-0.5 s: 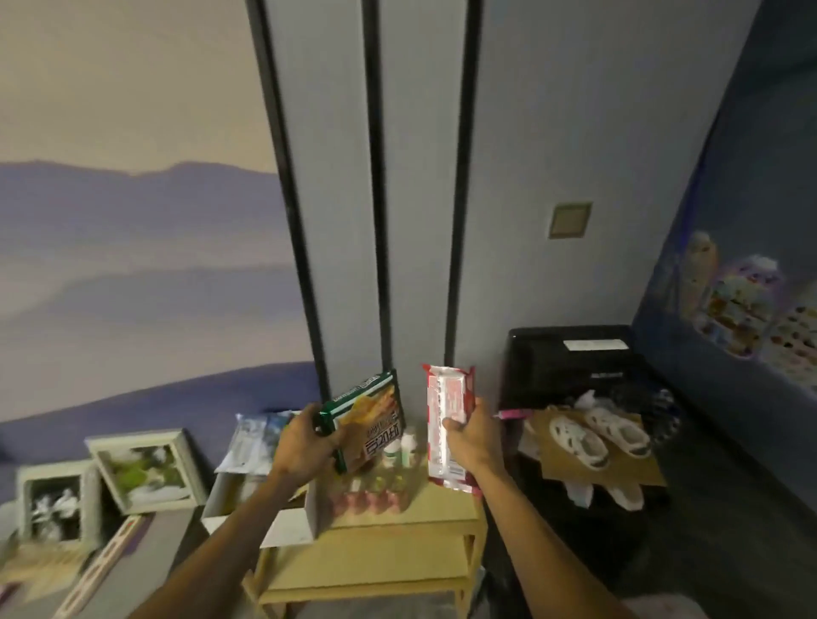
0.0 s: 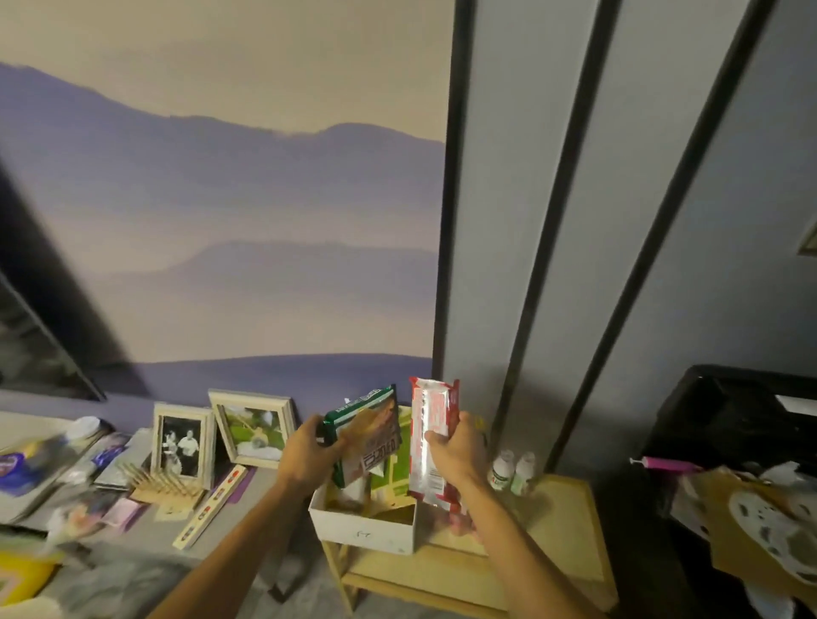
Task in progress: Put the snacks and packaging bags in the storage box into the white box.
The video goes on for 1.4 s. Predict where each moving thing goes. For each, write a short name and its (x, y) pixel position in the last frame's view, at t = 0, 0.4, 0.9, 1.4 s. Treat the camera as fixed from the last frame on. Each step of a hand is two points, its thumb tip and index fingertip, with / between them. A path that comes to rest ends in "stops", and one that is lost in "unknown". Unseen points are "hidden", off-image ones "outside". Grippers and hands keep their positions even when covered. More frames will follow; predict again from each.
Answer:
green and orange snack bag: (365, 435) (352, 465) (356, 493) (355, 488)
red and white snack packet: (434, 442) (403, 459) (399, 484) (399, 482)
left hand: (349, 435)/(336, 428) (332, 466)/(324, 467) (349, 470)/(333, 471) (345, 471)/(336, 464)
right hand: (431, 431)/(446, 420) (402, 448)/(415, 441) (396, 479)/(418, 469) (403, 480)/(422, 466)

